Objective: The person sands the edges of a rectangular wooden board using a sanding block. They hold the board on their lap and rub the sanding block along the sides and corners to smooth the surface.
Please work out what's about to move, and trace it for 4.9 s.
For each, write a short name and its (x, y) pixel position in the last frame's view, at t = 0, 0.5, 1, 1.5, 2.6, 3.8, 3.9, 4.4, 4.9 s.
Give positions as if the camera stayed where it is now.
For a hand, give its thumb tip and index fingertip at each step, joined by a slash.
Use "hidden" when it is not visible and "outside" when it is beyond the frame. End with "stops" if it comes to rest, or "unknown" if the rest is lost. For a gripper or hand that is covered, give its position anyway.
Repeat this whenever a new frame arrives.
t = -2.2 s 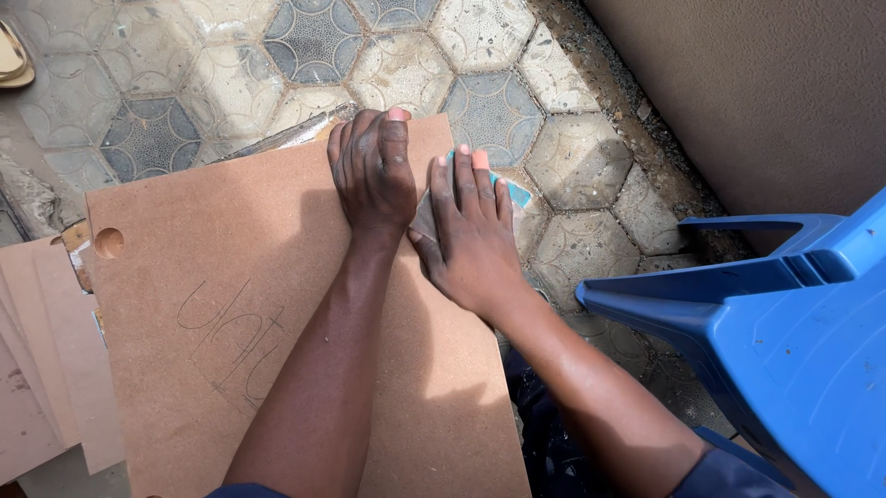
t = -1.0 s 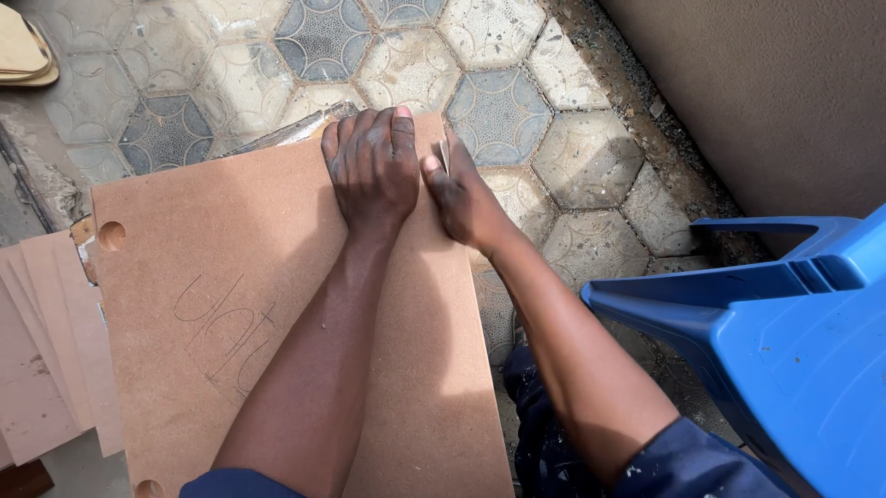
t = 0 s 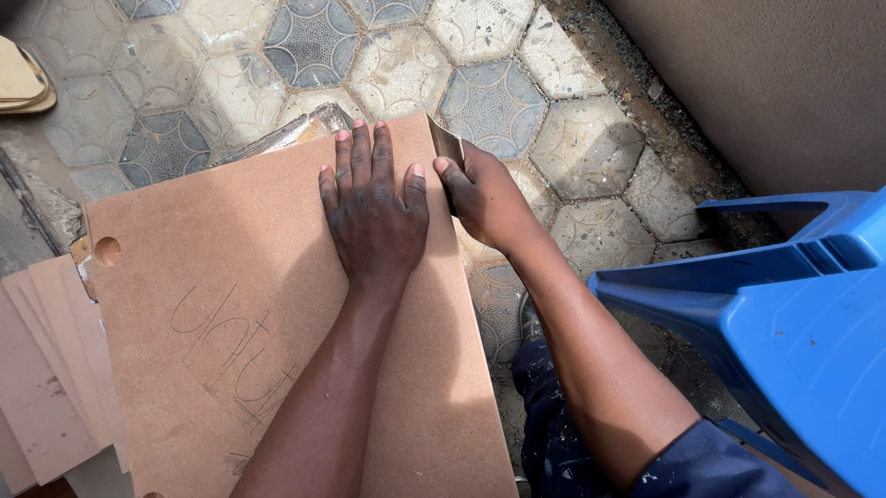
flat sanding block with teal backing: (447, 155) (443, 177) (438, 178) (443, 194) (444, 229) (415, 139) (427, 153) (435, 163) (408, 100)
left hand: (415, 164)/(383, 127) (416, 160)/(384, 124) (411, 157)/(381, 125) (410, 157)/(383, 123) (397, 155)/(376, 129) (411, 209)/(368, 176) (412, 206)/(364, 173) (425, 204)/(363, 168) (424, 209)/(358, 167)
right hand: (437, 152)/(424, 158) (445, 184)/(435, 183) (440, 190)/(435, 176) (444, 207)/(439, 204) (448, 258)/(447, 216) (387, 136)/(419, 90) (406, 147)/(425, 122) (419, 150)/(432, 134) (394, 86)/(410, 71)

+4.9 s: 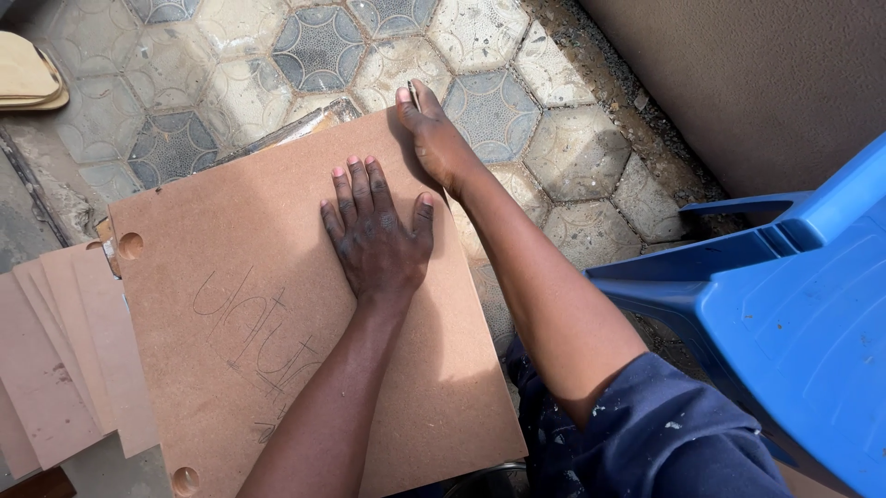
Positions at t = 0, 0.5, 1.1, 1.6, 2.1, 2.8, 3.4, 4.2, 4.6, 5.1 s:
flat sanding block with teal backing: (414, 101) (447, 142) (440, 168) (456, 216) (465, 231) (487, 294) (473, 275) (424, 118) (474, 219) (451, 179)
left hand: (427, 197)/(369, 159) (425, 167)/(367, 142) (416, 171)/(368, 144) (416, 168)/(369, 141) (392, 183)/(391, 154) (425, 194)/(402, 160) (421, 197)/(409, 166) (390, 208)/(356, 152) (391, 206)/(364, 155) (398, 201)/(367, 158)
right hand: (403, 86)/(416, 76) (426, 107)/(412, 127) (421, 158)/(421, 147) (451, 222)/(455, 225) (423, 266)/(432, 204) (469, 290)/(471, 257) (477, 284)/(473, 264) (372, 163)/(381, 96) (417, 242)/(442, 184) (392, 185)/(422, 134)

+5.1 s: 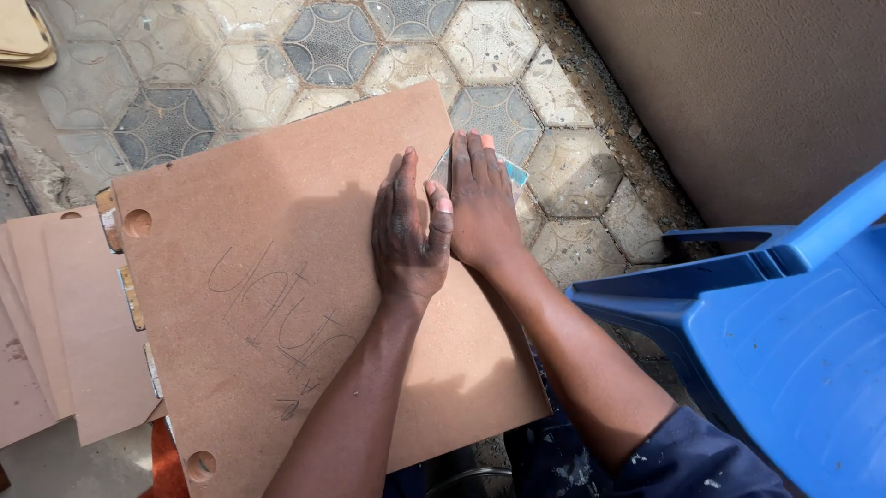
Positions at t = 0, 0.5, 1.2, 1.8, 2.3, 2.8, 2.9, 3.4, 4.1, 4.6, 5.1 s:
brown wooden board with handwriting and two holes: (324, 297) (329, 292) (326, 298) (317, 256) (299, 237) (307, 250) (308, 247) (315, 260) (329, 260) (327, 256) (328, 251)
flat sanding block with teal backing: (483, 183) (484, 185) (442, 161) (488, 261) (470, 247) (495, 270) (500, 287) (490, 235) (518, 281) (512, 305) (505, 253)
left hand: (441, 196)/(412, 152) (458, 231)/(441, 195) (442, 246)/(438, 199) (440, 224)/(442, 172) (434, 184)/(428, 142) (469, 244)/(442, 204) (470, 242)/(443, 204) (485, 253)/(452, 212) stops
right hand: (427, 182)/(458, 136) (435, 164)/(471, 131) (424, 150)/(458, 124) (475, 254)/(491, 224) (444, 243)/(478, 199) (470, 234)/(463, 207) (478, 253)/(475, 225) (460, 219)/(458, 198) (506, 262)/(487, 259) (503, 293)/(502, 263) (506, 238)/(500, 228)

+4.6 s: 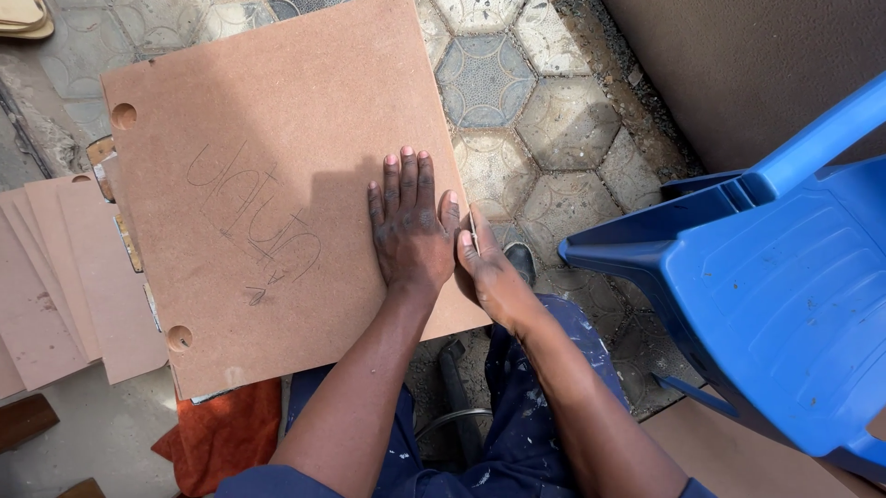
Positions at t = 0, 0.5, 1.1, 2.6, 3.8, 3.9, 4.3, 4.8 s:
flat sanding block with teal backing: (472, 238) (465, 188) (481, 235) (485, 257) (512, 278) (481, 252) (501, 262) (512, 262)
left hand: (451, 193)/(425, 155) (454, 191)/(422, 153) (455, 185)/(418, 153) (459, 210)/(417, 174) (454, 198)/(414, 164) (449, 199)/(415, 164) (432, 198)/(417, 170) (432, 201)/(426, 174)
right hand: (457, 222)/(465, 199) (457, 168)/(464, 166) (467, 214)/(471, 209) (469, 235)/(473, 219) (477, 226)/(449, 240) (447, 201)/(439, 215) (471, 225)/(489, 220) (455, 238)/(493, 208)

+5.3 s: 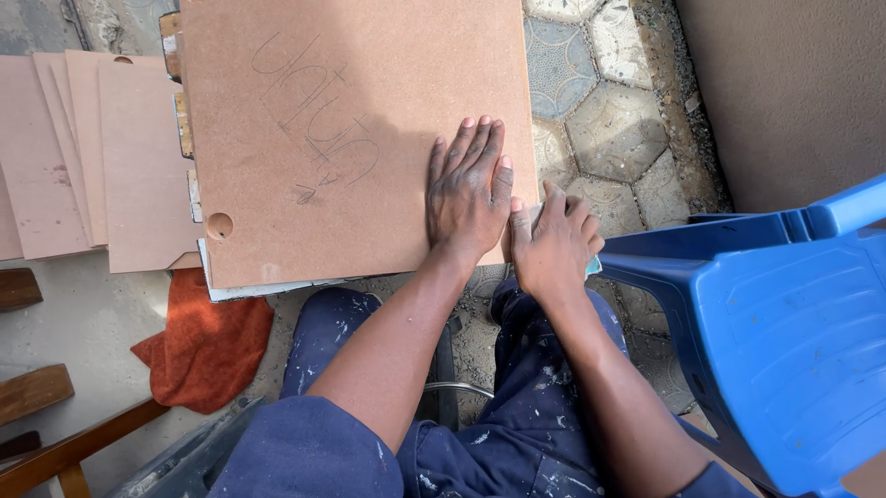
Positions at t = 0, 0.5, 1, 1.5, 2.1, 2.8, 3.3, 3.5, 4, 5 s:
brown wooden board with handwriting and two holes: (357, 119) (359, 104) (363, 100) (361, 104) (359, 101) (365, 109) (376, 108) (377, 107) (376, 107) (367, 105)
flat sanding block with teal backing: (556, 243) (556, 202) (546, 175) (543, 189) (543, 228) (577, 192) (582, 195) (554, 223) (537, 180) (536, 192)
left hand: (507, 162)/(500, 125) (506, 172)/(503, 128) (508, 176)/(502, 131) (508, 175)/(500, 132) (508, 173)/(500, 133) (535, 216)/(545, 192) (556, 235)/(542, 176) (536, 179)/(516, 130) (529, 171)/(516, 125) (532, 168)/(517, 125)
right hand: (515, 204)/(549, 186) (564, 136)/(518, 144) (558, 109)/(507, 131) (546, 169)/(528, 187) (546, 237)/(537, 217) (591, 175)/(576, 172) (596, 178)/(586, 179) (540, 212)/(543, 201) (531, 154)/(529, 152) (555, 172)/(540, 176)

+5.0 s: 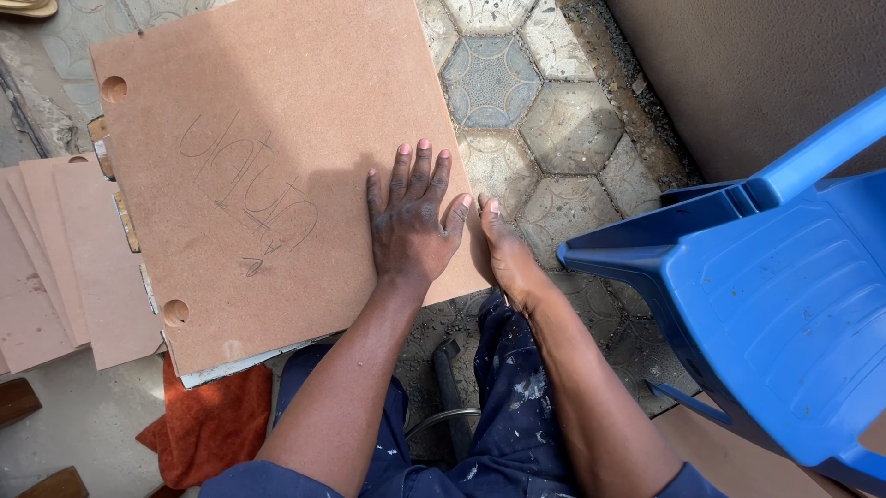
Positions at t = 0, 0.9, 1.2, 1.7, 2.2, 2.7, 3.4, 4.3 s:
brown wooden board with handwriting and two holes: (292, 169) (291, 175) (300, 190) (303, 193) (301, 194) (300, 205) (305, 230) (307, 239)
flat sanding block with teal backing: (482, 214) (463, 186) (487, 256) (464, 188) (462, 160) (455, 168) (466, 166) (456, 96)
left hand: (468, 195)/(447, 155) (449, 179)/(401, 141) (458, 215)/(409, 176) (457, 168)/(414, 128) (457, 169)/(418, 130) (456, 177)/(417, 135) (450, 159)/(422, 119) (441, 161)/(423, 121)
right hand: (491, 194)/(485, 196) (460, 165)/(469, 159) (456, 178)/(448, 174) (465, 155)/(462, 153) (446, 98)/(423, 121) (443, 124)/(444, 127) (453, 154)/(462, 130) (446, 89)/(454, 65)

